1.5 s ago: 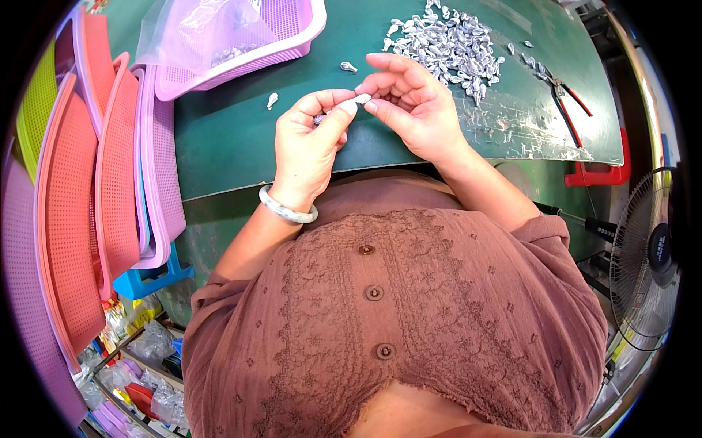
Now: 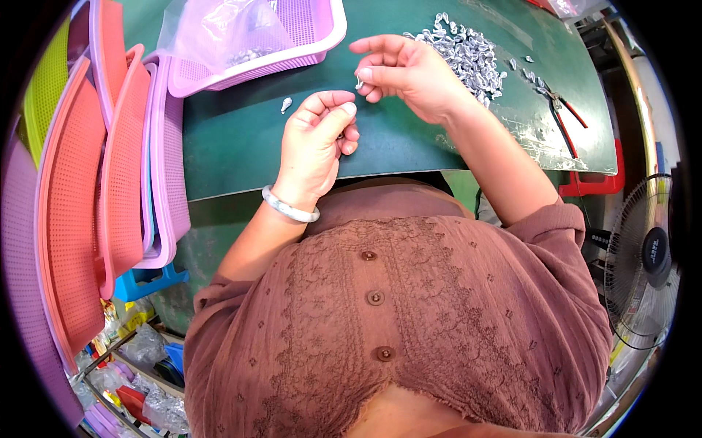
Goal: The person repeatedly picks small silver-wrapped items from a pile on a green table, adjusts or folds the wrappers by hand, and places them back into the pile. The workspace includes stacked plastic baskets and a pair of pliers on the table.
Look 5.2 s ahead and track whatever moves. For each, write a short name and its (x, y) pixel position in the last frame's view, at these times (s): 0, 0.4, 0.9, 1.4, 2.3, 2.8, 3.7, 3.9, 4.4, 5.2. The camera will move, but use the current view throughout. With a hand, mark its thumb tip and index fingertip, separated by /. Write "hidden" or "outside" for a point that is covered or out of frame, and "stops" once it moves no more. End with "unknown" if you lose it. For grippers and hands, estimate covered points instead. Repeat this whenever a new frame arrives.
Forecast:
small silver teardrop piece: (360, 83) (371, 99) (371, 101) (375, 101) (372, 106) (372, 109) hidden hidden hidden hidden
handful of small silver pieces: (341, 136) (333, 123) (336, 120) (334, 123) (336, 122) (334, 122) (340, 124) (340, 119) hidden hidden
left hand: (349, 106)/(351, 101) (367, 112)/(366, 104) (370, 108)/(370, 103) (366, 107)/(366, 103) (365, 110)/(368, 102) (365, 112)/(365, 102) (367, 114)/(364, 111) (331, 99)/(337, 101) outside outside
right hand: (362, 71)/(353, 53) (383, 87)/(369, 75) (380, 92)/(367, 85) (389, 95)/(384, 76) (386, 112)/(384, 78) (384, 115)/(382, 81) (384, 125)/(381, 88) (399, 118)/(394, 86) (435, 118)/(430, 97) (515, 68)/(503, 46)

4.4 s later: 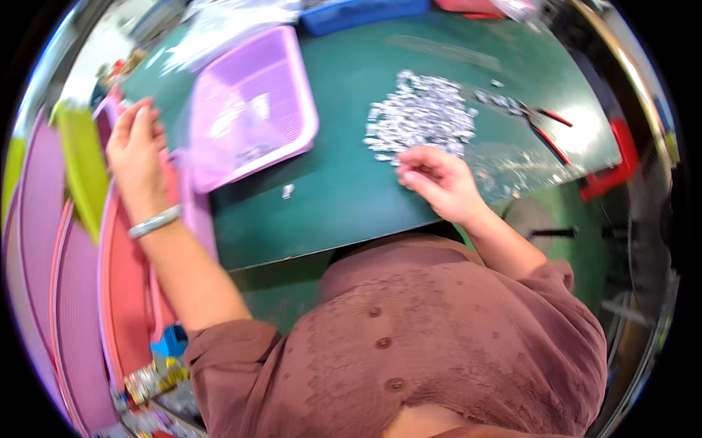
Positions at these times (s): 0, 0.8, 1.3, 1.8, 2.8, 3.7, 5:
small silver teardrop piece: hidden (481, 98) (470, 123) (433, 152) (432, 158) (427, 158) (429, 165)
left hand: (146, 107)/(149, 100) (188, 96)/(190, 82) (387, 147)/(390, 136) (434, 157)/(436, 149) (430, 164)/(428, 158) (421, 162)/(424, 152) (424, 167)/(425, 163)
right hand: (409, 178)/(402, 160) (487, 99)/(470, 82) (478, 122)/(471, 94) (442, 154)/(430, 126) (439, 160)/(430, 129) (435, 161)/(435, 129) (435, 166)/(433, 137)

